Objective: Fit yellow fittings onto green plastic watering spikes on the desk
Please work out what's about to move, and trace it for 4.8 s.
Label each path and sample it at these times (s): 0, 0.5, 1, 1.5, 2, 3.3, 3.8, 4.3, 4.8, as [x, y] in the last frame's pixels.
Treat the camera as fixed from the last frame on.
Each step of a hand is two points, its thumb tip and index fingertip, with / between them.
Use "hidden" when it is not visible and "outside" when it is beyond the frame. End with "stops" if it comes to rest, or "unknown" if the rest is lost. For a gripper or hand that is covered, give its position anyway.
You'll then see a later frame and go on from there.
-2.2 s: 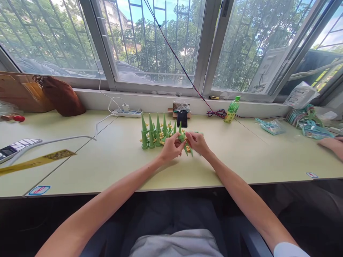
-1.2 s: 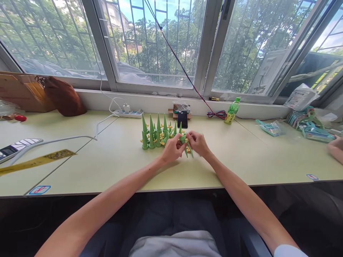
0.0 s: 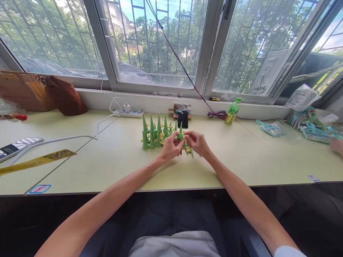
left hand: [187, 141]/[182, 138] [188, 142]/[183, 138] [188, 143]/[184, 140] [187, 140]/[182, 138] [187, 142]/[184, 140] [181, 134]/[183, 142] [188, 142]/[187, 138] [189, 146]/[184, 137] [188, 140]/[181, 136]
right hand: [185, 137]/[184, 136] [185, 136]/[187, 141] [186, 134]/[192, 143] [186, 134]/[191, 142] [186, 134]/[192, 143] [189, 133]/[192, 141] [189, 132]/[194, 141] [189, 132]/[195, 141] [191, 130]/[195, 139]

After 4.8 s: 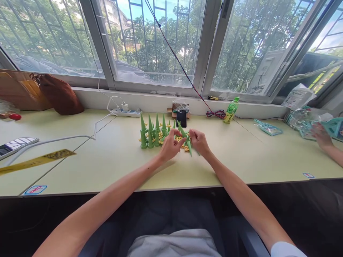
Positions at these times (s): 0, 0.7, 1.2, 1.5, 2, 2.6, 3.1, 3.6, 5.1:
left hand: [186, 139]/[180, 136] [185, 140]/[184, 134] [184, 136]/[182, 131] [186, 139]/[183, 133] [184, 141]/[183, 133] [180, 133]/[180, 141] [184, 136]/[183, 146] [188, 142]/[186, 142] [186, 141]/[184, 133]

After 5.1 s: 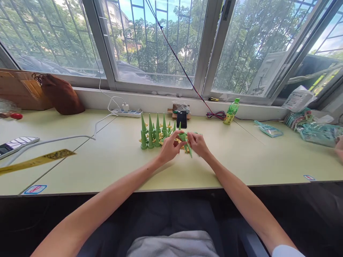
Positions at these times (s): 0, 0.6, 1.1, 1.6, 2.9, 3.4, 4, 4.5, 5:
left hand: [186, 142]/[184, 134] [185, 138]/[181, 132] [182, 133]/[184, 147] [189, 143]/[184, 147] [182, 134]/[185, 147] [188, 141]/[186, 150] [186, 144]/[184, 146] [186, 141]/[183, 145] [188, 141]/[183, 146]

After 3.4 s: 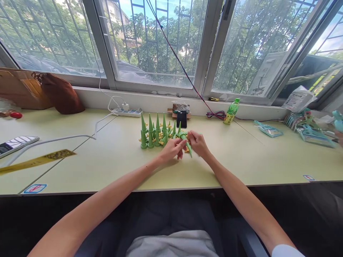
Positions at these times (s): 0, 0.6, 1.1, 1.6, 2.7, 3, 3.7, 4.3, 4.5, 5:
right hand: [188, 132]/[192, 141] [186, 132]/[192, 142] [185, 132]/[190, 140] [185, 134]/[190, 141] [185, 136]/[191, 143] [184, 134]/[191, 143] [185, 134]/[189, 143] [182, 138]/[188, 144] stops

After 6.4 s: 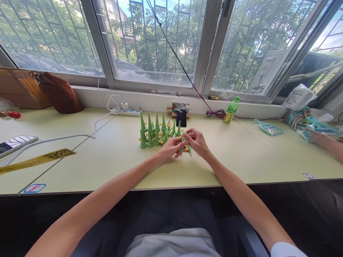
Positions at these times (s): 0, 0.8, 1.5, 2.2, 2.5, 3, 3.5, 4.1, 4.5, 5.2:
left hand: [189, 142]/[187, 147] [189, 142]/[188, 146] [191, 147]/[189, 145] [190, 144]/[187, 135] [190, 144]/[188, 137] [190, 144]/[189, 135] [190, 145]/[188, 136] [190, 145]/[188, 136] [189, 145]/[188, 135] [185, 148]/[187, 139]

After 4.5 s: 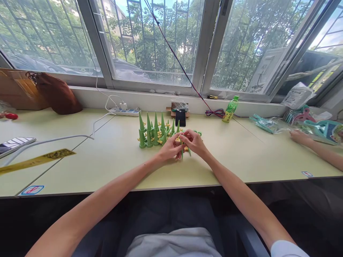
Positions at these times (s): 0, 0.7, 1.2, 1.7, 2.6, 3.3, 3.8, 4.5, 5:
left hand: [189, 145]/[187, 135] [184, 148]/[186, 139] [186, 151]/[184, 140] [185, 146]/[186, 143] [184, 151]/[187, 151] [185, 153]/[185, 152] [184, 153]/[186, 152] [186, 152]/[187, 152] [185, 145]/[186, 146]
right hand: [180, 136]/[184, 139] [187, 129]/[188, 133] [186, 130]/[187, 135] [186, 131]/[186, 135] [185, 132]/[186, 136] [185, 132]/[185, 136] stops

